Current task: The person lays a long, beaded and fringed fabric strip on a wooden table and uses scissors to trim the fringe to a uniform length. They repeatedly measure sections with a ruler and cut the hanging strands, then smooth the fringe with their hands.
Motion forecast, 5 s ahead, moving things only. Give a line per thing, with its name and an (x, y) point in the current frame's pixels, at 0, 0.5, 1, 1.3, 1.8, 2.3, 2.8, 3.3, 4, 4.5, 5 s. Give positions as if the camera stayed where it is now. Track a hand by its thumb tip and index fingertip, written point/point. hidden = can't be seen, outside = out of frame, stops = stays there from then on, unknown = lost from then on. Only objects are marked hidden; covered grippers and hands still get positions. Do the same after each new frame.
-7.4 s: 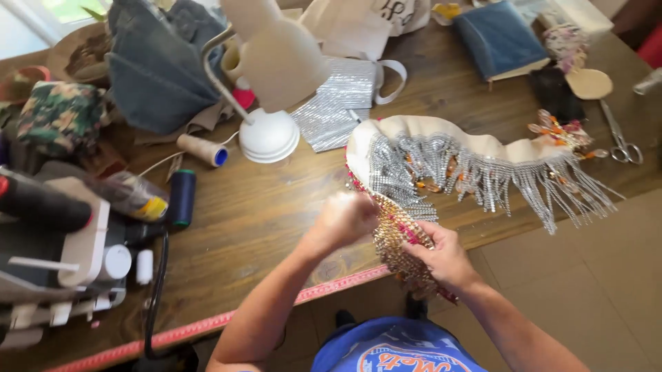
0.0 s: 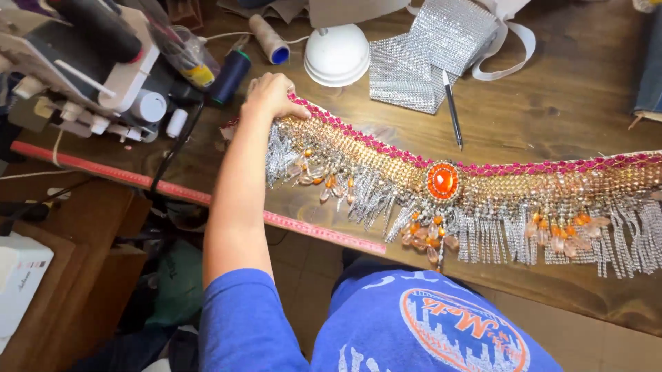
beaded fringed fabric belt: (443, 188) (432, 187) (444, 178) (448, 179) (435, 168) (443, 168) (458, 167) (458, 167) (469, 168) stops
left hand: (311, 118)/(296, 103) (375, 225)/(378, 204) (459, 232)/(466, 217) (537, 291)/(533, 273) (516, 236)/(521, 195) (602, 292)/(601, 254) (630, 284)/(630, 273) outside outside outside (625, 283)/(619, 283)

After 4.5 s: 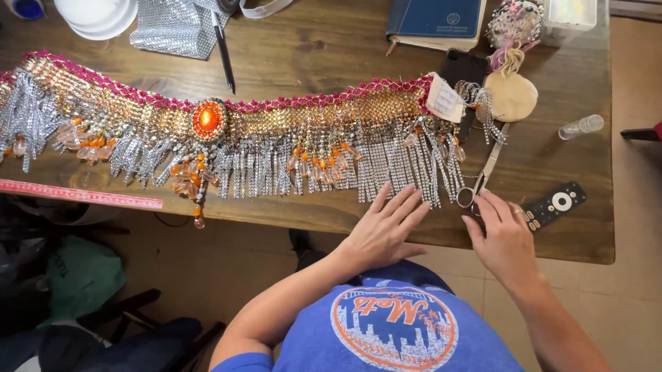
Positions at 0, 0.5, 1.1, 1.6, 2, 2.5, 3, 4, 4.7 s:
beaded fringed fabric belt: (208, 125) (208, 125) (208, 125) (208, 125) (206, 125) (199, 107) (201, 109) (198, 111) (194, 110)
metal scissors: (485, 174) (481, 191) (496, 245) (386, 145) (402, 155) (392, 148) (373, 146) (399, 120) (392, 119)
left hand: (428, 252)/(428, 205) (358, 214)/(350, 214) (367, 215)/(357, 202) (369, 214)/(369, 197) (327, 131)/(318, 105) (326, 143)/(351, 132) (343, 186)/(346, 169) (330, 152)/(333, 145) (322, 136)/(332, 141)
right hand: (468, 217)/(477, 197) (461, 227)/(470, 230) (501, 288)/(504, 259) (376, 177)/(395, 164) (389, 193)/(416, 171) (386, 172)/(406, 152) (377, 168)/(390, 151) (413, 152)/(421, 124) (330, 196)/(335, 188)

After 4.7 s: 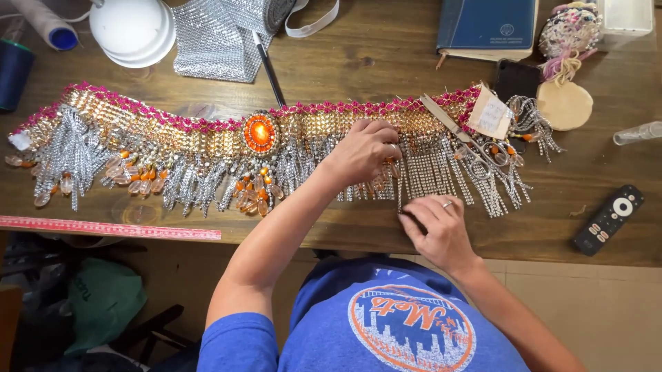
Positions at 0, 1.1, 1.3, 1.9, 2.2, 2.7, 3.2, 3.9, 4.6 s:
left hand: (387, 156)/(397, 160) (384, 177)/(392, 171) (388, 178)/(394, 171) (385, 193)/(395, 185) (389, 205)/(392, 194) (394, 222)/(415, 204) (400, 214)/(415, 193) (390, 228)/(387, 202) (403, 244)/(404, 232)
right hand: (401, 217)/(405, 209) (398, 186)/(403, 180) (403, 185)/(409, 177) (402, 187)/(406, 177) (400, 198)/(402, 189) (422, 222)/(422, 218) (417, 218)/(415, 198) (413, 234)/(406, 212) (457, 144)/(457, 131)

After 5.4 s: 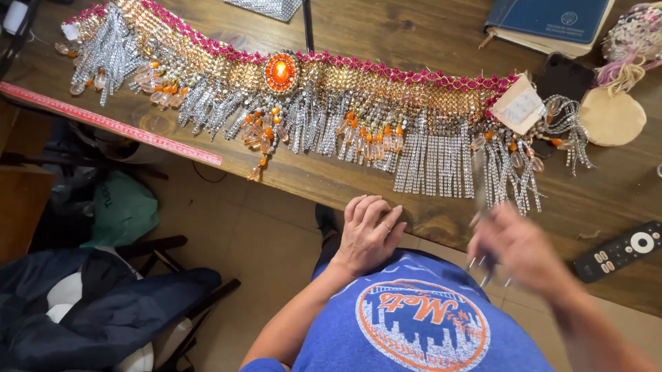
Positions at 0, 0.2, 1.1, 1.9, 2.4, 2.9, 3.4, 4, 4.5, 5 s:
metal scissors: (483, 217) (461, 260) (494, 232) (472, 232) (452, 231) (468, 236) (472, 235) (461, 220) (461, 215) (459, 210)
left hand: (404, 222)/(401, 209) (402, 217)/(402, 207) (410, 209)/(409, 203) (399, 195)/(395, 196) (435, 211)/(435, 223) (429, 210)/(437, 219) (401, 189)/(394, 196) (401, 186)/(396, 194) (404, 187)/(398, 195) (405, 190)/(400, 190)
right hand: (478, 227)/(478, 233) (462, 291)/(447, 266) (496, 251)/(492, 252) (466, 245)/(475, 260) (461, 253)/(472, 242) (490, 261)/(461, 257) (488, 268)/(458, 256) (487, 247)/(455, 242) (467, 240)/(464, 243) (458, 238)/(466, 242)

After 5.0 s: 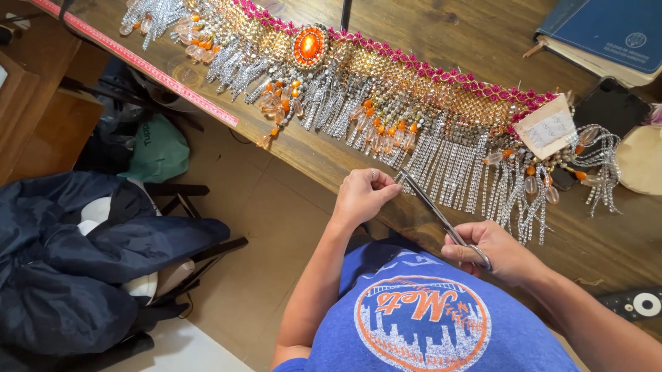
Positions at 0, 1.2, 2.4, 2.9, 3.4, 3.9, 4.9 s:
metal scissors: (445, 223) (443, 225) (436, 221) (430, 213) (426, 209) (425, 206) (562, 236)
left hand: (398, 191)/(395, 190) (398, 187)/(397, 185) (394, 186)/(397, 189) (394, 186)/(398, 189) (394, 187)/(400, 190) (394, 187)/(399, 189) (501, 246)/(488, 248)
right hand: (439, 250)/(447, 256) (437, 249)/(447, 256) (430, 244)/(438, 249) (429, 227)/(434, 245) (419, 227)/(435, 241) (418, 225)/(437, 240) (533, 276)/(528, 273)

